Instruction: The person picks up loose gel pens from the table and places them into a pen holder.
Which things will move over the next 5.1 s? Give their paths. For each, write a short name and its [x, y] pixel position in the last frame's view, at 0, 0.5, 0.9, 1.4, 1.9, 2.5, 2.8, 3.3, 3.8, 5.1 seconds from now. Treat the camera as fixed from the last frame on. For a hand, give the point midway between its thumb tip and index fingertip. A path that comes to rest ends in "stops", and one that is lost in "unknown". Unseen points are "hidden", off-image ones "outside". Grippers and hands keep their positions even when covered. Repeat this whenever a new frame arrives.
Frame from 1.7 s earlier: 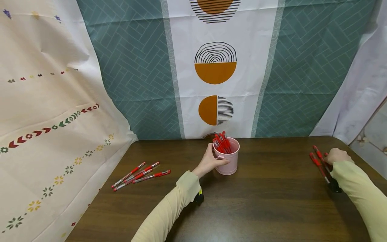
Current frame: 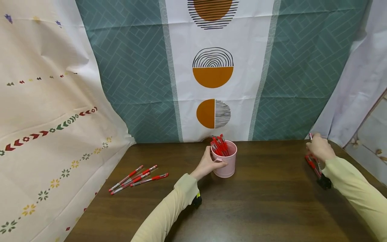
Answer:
red gel pen: [315, 151] [304, 149] [296, 146] [279, 141] [261, 133] [249, 126] [243, 126] [234, 132] [234, 135] [230, 142]
right hand: [310, 144] [297, 137] [288, 132] [273, 127] [258, 117] [245, 113] [239, 114] [230, 120] [230, 123] [224, 134]

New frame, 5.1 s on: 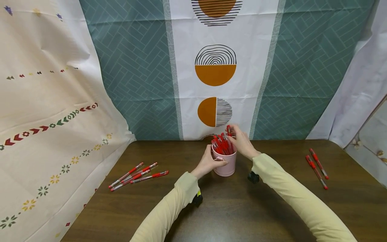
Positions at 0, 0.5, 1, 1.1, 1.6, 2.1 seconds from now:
right hand: [226, 133] [225, 135] [224, 138] [224, 139] [224, 139] [240, 130]

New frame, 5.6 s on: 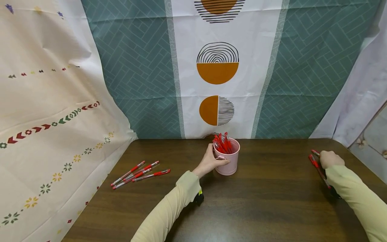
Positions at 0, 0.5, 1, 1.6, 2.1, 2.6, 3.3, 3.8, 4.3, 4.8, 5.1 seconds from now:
red gel pen: hidden [327, 149] [318, 145] [305, 142] [293, 141] [278, 137] [265, 132] [258, 128] [252, 123] [243, 122] [237, 127]

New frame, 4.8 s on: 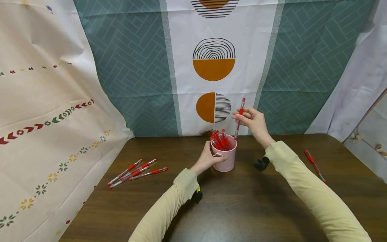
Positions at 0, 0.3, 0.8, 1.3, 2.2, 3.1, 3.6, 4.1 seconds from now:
red gel pen: [239, 119] [234, 124] [232, 130] [232, 134] [230, 140] stops
right hand: [235, 113] [230, 117] [228, 123] [227, 129] [225, 135] [227, 133] [239, 126] [258, 125]

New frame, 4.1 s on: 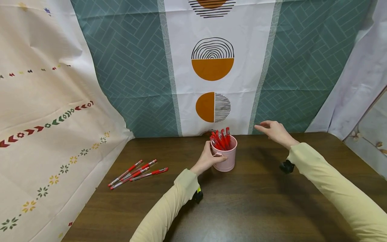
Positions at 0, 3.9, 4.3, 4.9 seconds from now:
red gel pen: hidden hidden [311, 149] [290, 139]

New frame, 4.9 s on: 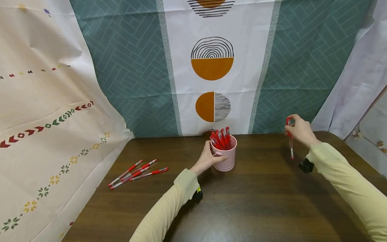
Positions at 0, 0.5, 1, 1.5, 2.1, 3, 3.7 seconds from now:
red gel pen: [290, 138] [274, 132] [264, 127] [252, 122] [239, 124] [234, 134] [232, 139]
right hand: [286, 123] [272, 116] [261, 112] [248, 104] [237, 108] [230, 121] [227, 128]

